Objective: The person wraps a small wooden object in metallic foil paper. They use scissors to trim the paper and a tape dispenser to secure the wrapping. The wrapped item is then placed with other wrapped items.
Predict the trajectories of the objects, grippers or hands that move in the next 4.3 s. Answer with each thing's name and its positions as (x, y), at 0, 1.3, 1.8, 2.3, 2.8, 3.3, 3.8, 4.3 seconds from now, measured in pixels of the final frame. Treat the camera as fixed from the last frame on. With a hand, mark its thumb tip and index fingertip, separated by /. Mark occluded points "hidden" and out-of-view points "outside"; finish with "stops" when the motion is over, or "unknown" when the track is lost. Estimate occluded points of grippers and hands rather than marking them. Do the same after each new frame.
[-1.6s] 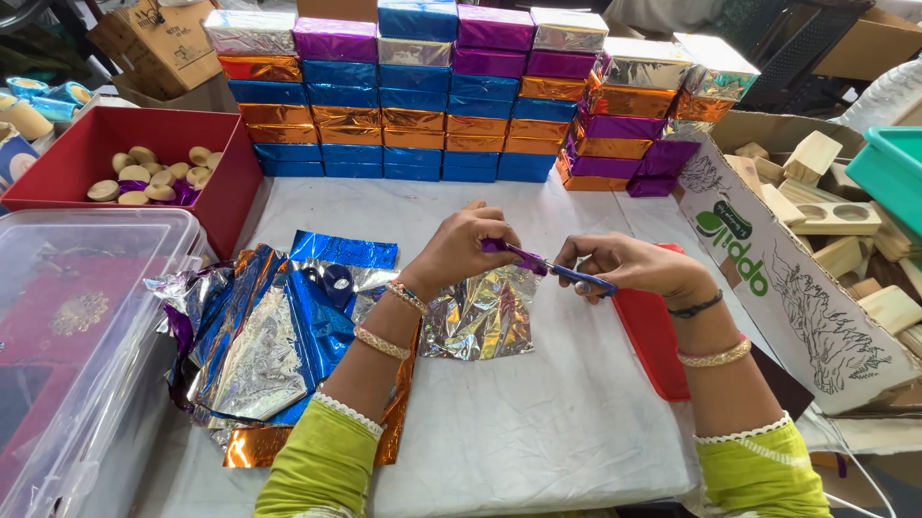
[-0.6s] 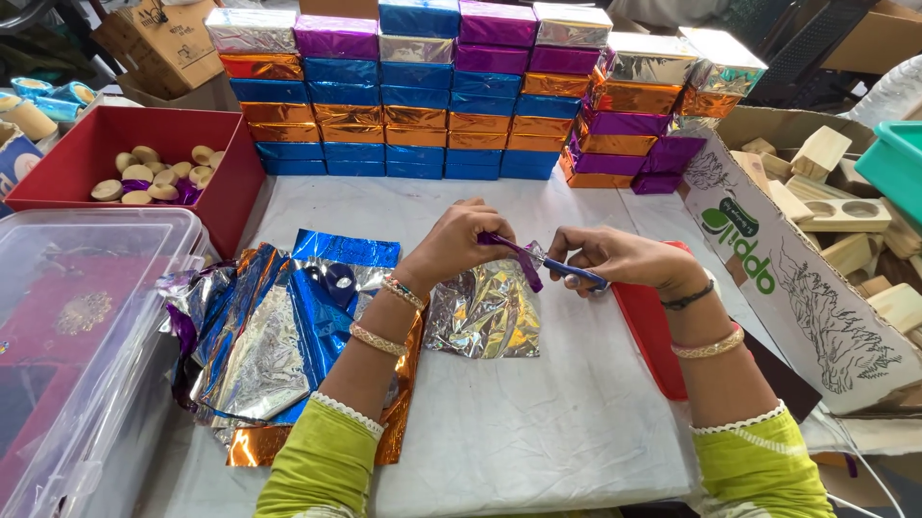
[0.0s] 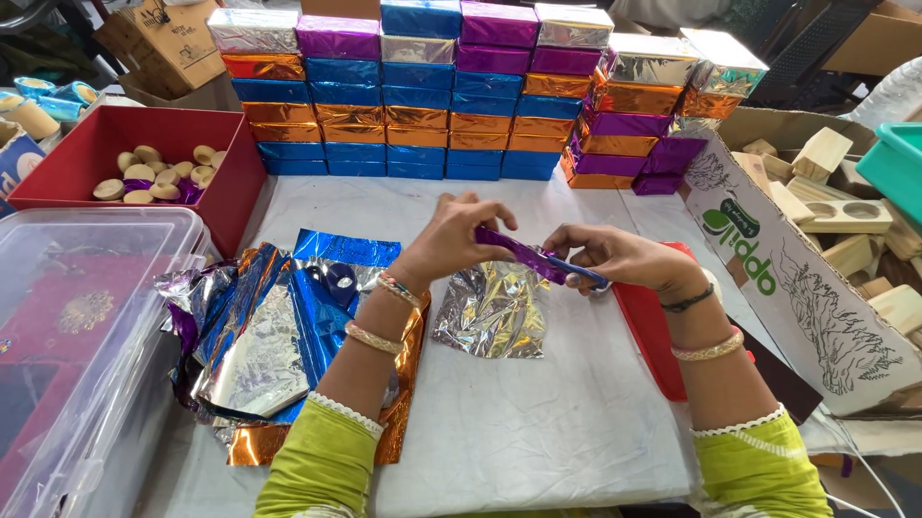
purple and silver foil sheet: (493, 304) (510, 309) (511, 310) (506, 303) (508, 305) (513, 309) stops
left hand: (514, 262)/(513, 233) (506, 255)/(508, 240) (505, 248)/(500, 212) (509, 252)/(506, 211) (518, 255)/(515, 208) (506, 249)/(502, 198) (517, 260)/(519, 209) (523, 267)/(531, 216)

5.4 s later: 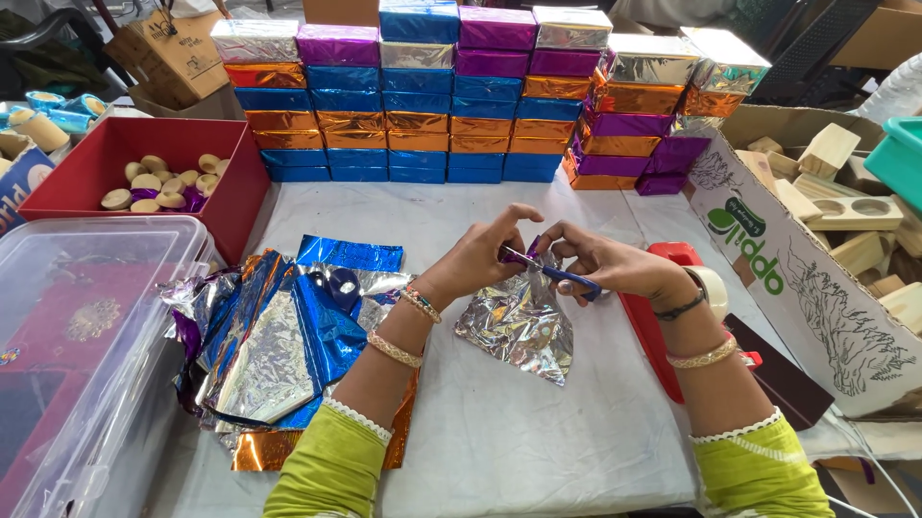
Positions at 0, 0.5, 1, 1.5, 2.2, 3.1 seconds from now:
blue-handled scissors: (558, 273) (576, 266) (736, 259) (745, 296) (731, 315) hidden
purple and silver foil sheet: (519, 318) (527, 318) (526, 294) (533, 274) (510, 248) (457, 221)
left hand: (526, 269)/(539, 218) (520, 267)/(525, 221) (484, 231)/(487, 230) (478, 216)/(476, 220) (479, 223)/(485, 214) (398, 196)/(401, 188)
right hand: (556, 291)/(537, 250) (578, 285)/(564, 241) (721, 257)/(745, 243) (755, 297)/(739, 286) (536, 248)/(537, 169) (496, 233)/(493, 225)

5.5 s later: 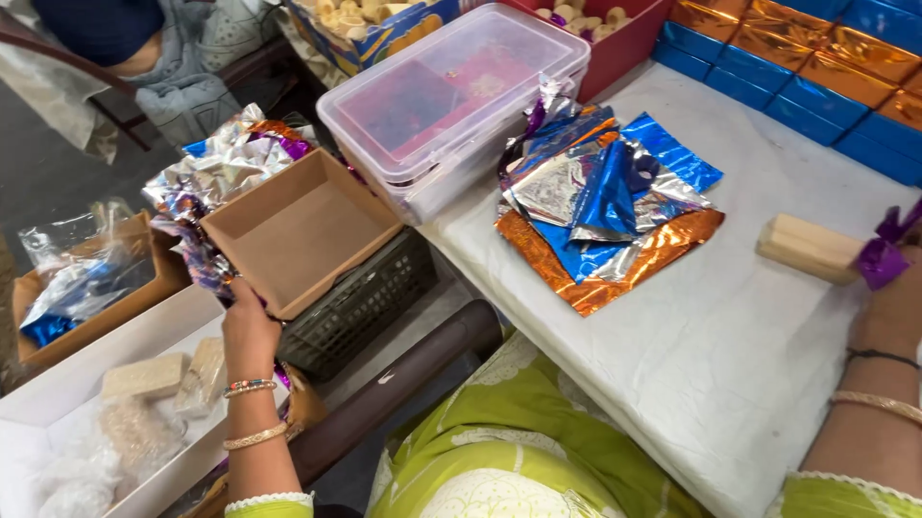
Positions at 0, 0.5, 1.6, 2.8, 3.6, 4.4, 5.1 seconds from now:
purple and silver foil sheet: (887, 248) (908, 243) (820, 278) (857, 228) (855, 264) (859, 284) (863, 273)
small wooden block: (811, 248) (811, 248) (811, 248) (811, 248) outside outside (891, 260)
left hand: (268, 313)/(249, 295) (283, 319)/(244, 278) (783, 266)/(785, 237) (813, 173)/(798, 176) (806, 222)/(822, 220) (809, 269)/(835, 246) (807, 252)/(836, 239)
right hand: (911, 261)/(918, 257) (905, 264)/(919, 262) (870, 267)/(915, 258) outside outside outside (843, 297)/(887, 267)

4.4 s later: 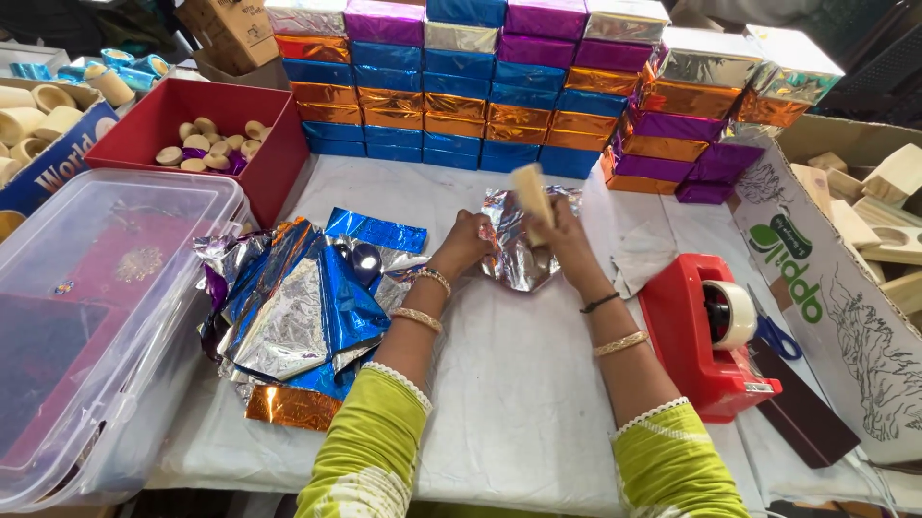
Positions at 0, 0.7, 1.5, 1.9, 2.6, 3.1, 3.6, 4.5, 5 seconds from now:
purple and silver foil sheet: (521, 240) (514, 240) (518, 232) (517, 233) (515, 245) (516, 251) (519, 262) (537, 239) (528, 267)
small wooden block: (533, 199) (513, 237) hidden hidden (519, 245) (523, 239) (537, 221) (588, 173) (531, 243)
left hand: (492, 249)/(494, 224) (477, 248)/(485, 229) (488, 222)/(482, 225) (484, 223)/(476, 222) (487, 231)/(482, 244) (483, 255)/(485, 218) (484, 243)/(490, 227) (518, 279)/(537, 286) (489, 241)/(485, 227)
right hand: (530, 210)/(540, 200) (517, 262)/(523, 226) (531, 244)/(537, 236) (532, 243)/(539, 236) (528, 251)/(535, 230) (529, 264)/(539, 234) (538, 247)/(552, 221) (575, 195)/(595, 182) (536, 267)/(540, 233)

